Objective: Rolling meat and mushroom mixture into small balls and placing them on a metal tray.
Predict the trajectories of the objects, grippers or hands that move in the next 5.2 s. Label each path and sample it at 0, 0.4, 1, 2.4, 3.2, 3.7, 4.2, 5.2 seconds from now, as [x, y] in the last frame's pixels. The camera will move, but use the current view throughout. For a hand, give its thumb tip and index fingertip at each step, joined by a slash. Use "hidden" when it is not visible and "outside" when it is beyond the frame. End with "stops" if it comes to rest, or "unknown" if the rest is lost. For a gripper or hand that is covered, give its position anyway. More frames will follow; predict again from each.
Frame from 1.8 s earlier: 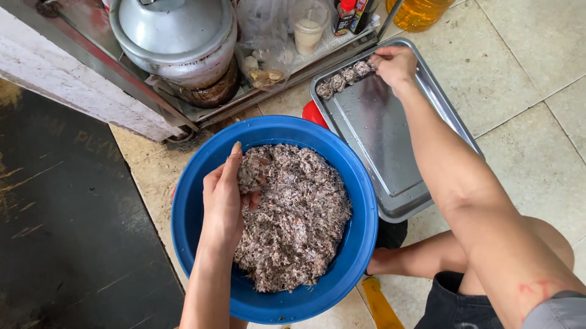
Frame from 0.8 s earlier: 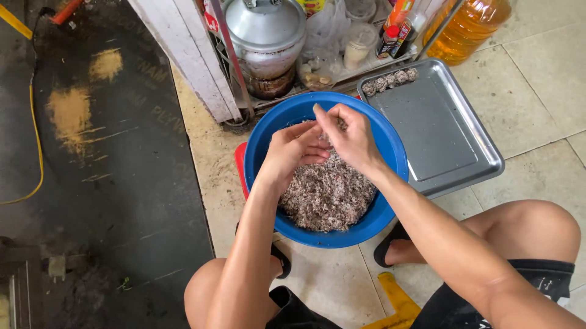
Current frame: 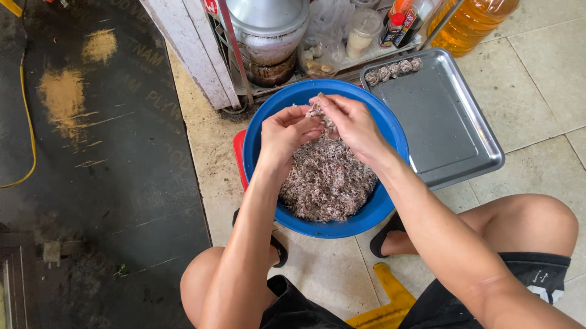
meat and mushroom ball: [328, 121] [351, 128] [332, 131] [353, 115] [431, 55] [423, 63] stops
handful of meat and mushroom mixture: [313, 111] [290, 97] [298, 96] [309, 96] [316, 87] [294, 87] [260, 143] [273, 145]
left hand: [315, 118]/[312, 110] [286, 96]/[286, 94] [296, 94]/[296, 95] [304, 90]/[304, 95] [311, 85]/[314, 88] [295, 71]/[290, 83] [247, 119]/[261, 132] [263, 122]/[269, 134]
right hand: [323, 100]/[313, 103] [345, 101]/[354, 120] [343, 110]/[327, 114] [363, 95]/[342, 102] [422, 59]/[428, 50] [411, 42]/[410, 36] [278, 179]/[267, 140] [307, 205]/[285, 187]

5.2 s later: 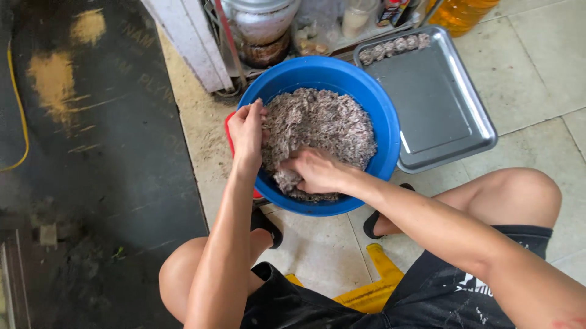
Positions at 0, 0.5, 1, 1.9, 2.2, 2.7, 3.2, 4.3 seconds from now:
meat and mushroom ball: hidden hidden hidden [348, 103] [338, 125] [322, 118] [326, 120] [423, 67]
handful of meat and mushroom mixture: [267, 123] [297, 116] [300, 121] [281, 104] [287, 101] [292, 92] [296, 77] [296, 75]
left hand: [257, 100]/[263, 112] [283, 86]/[306, 96] [286, 90]/[311, 93] [270, 80]/[275, 75] [277, 74]/[283, 68] [283, 66]/[291, 58] [282, 50]/[290, 38] [286, 46]/[293, 49]
right hand: [302, 183]/[280, 165] [311, 122]/[300, 87] [287, 91]/[307, 103] [364, 68]/[342, 90] [336, 104]/[335, 110] [334, 98]/[325, 110] [327, 94]/[326, 111] [425, 49]/[423, 63]

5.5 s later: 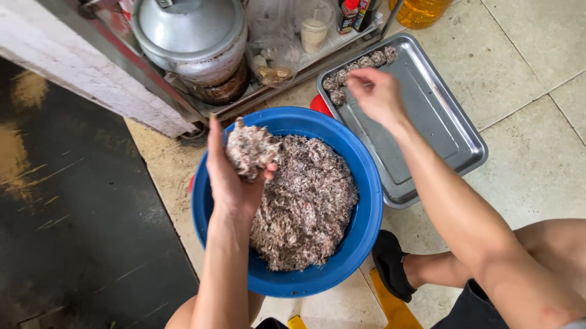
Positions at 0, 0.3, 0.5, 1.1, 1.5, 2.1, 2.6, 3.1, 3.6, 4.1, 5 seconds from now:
meat and mushroom ball: hidden hidden hidden hidden [321, 141] [294, 168] [319, 165] [310, 181] [313, 171] [300, 170] [355, 120]
handful of meat and mushroom mixture: [251, 149] [275, 153] [278, 173] [276, 177] [254, 161] [267, 182] [250, 173] [247, 172] [240, 168] [242, 167] [241, 162]
left hand: [212, 120]/[254, 128] [252, 138]/[278, 132] [253, 145]/[285, 141] [251, 154]/[276, 138] [225, 144]/[259, 145] [215, 147]/[272, 146] [199, 141]/[261, 152] [197, 141]/[256, 149] [192, 140]/[251, 144] [195, 138]/[252, 142] [194, 131]/[248, 138]
right hand: [344, 90]/[346, 78] [252, 159]/[268, 133] [252, 151]/[273, 153] [252, 149]/[284, 164] [331, 102]/[304, 133] [266, 187]/[264, 162] [319, 131]/[309, 151] [304, 149]/[314, 168] [307, 147]/[303, 150] [300, 155]/[285, 160] [346, 94]/[352, 114]

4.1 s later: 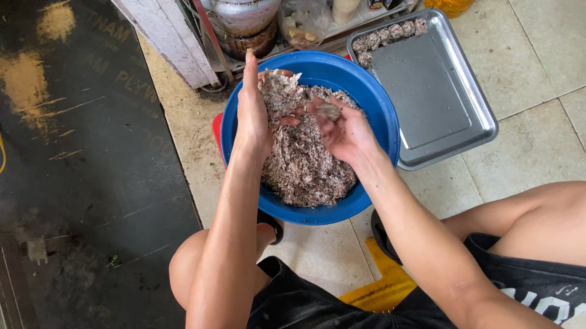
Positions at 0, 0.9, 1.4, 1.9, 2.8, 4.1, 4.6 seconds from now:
meat and mushroom ball: [328, 111] [380, 77] [373, 54] stops
meat and mushroom ball: hidden hidden hidden hidden hidden [330, 124] [334, 110]
handful of meat and mushroom mixture: [280, 95] [279, 91] [280, 87] [299, 100] [294, 112] [284, 99] [273, 94]
left hand: [247, 56]/[291, 76] [246, 50]/[287, 72] [252, 49]/[290, 70] [275, 60]/[304, 76] [260, 78]/[299, 106] [258, 61]/[284, 69] [251, 70]/[276, 70]
right hand: [331, 96]/[317, 98] [376, 49]/[379, 69] [372, 49]/[375, 39] [326, 73]/[318, 65] [271, 89]/[289, 97] [329, 84]/[332, 108] [339, 80]/[328, 99]

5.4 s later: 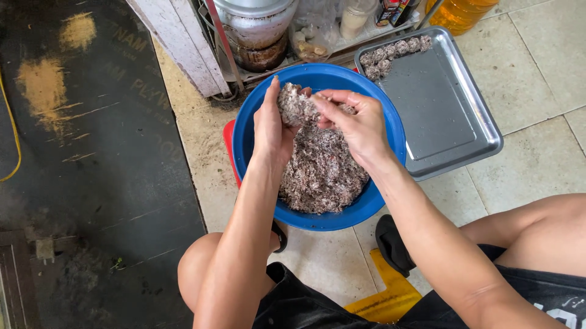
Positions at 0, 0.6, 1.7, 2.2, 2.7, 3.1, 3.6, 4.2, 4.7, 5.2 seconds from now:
meat and mushroom ball: [346, 110] [348, 120] [440, 74] [437, 78] [418, 52] [430, 50] [433, 37] stops
meat and mushroom ball: hidden hidden hidden hidden hidden hidden hidden hidden [348, 103] [345, 133]
handful of meat and mushroom mixture: [297, 105] [291, 99] [299, 93] [306, 91] [311, 91] [311, 93] [310, 95] [313, 110] [299, 118] [297, 106]
left hand: [273, 78]/[296, 83] [266, 73]/[289, 76] [281, 66]/[301, 72] [291, 63]/[309, 69] [299, 62]/[315, 73] [301, 65]/[316, 75] [293, 72]/[310, 77] [287, 80]/[322, 96] [270, 76]/[309, 101] [267, 63]/[307, 79]
right hand: [322, 102]/[318, 93] [346, 92]/[342, 101] [449, 59]/[436, 62] [448, 55]/[439, 65] [421, 41]/[420, 43] [433, 43]/[433, 35] [375, 47]/[373, 40] [297, 87]/[308, 96] [351, 72]/[335, 94] [344, 96]/[348, 119]

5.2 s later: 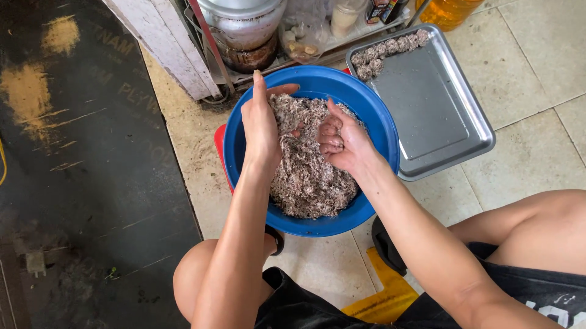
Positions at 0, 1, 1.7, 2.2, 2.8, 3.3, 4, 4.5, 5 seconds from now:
meat and mushroom ball: [336, 139] [330, 134] [399, 91] [426, 44] [432, 38] stops
meat and mushroom ball: hidden hidden hidden hidden hidden hidden [317, 116] [336, 140] [327, 141]
handful of meat and mushroom mixture: [286, 114] [282, 110] [286, 107] [295, 108] [298, 112] [305, 134] [294, 122] [277, 108] [279, 105]
left hand: [253, 73]/[295, 87] [252, 72]/[291, 85] [261, 69]/[296, 83] [274, 71]/[303, 87] [286, 83]/[308, 94] [291, 105]/[318, 109] [282, 93]/[299, 108] [253, 76]/[277, 90] [262, 72]/[282, 87]
right hand: [333, 101]/[338, 124] [328, 112]/[319, 124] [401, 66]/[403, 84] [430, 48]/[432, 31] [371, 51]/[370, 42] [289, 100]/[310, 118] [326, 94]/[315, 95] [338, 109]/[331, 122] [326, 118]/[316, 125]

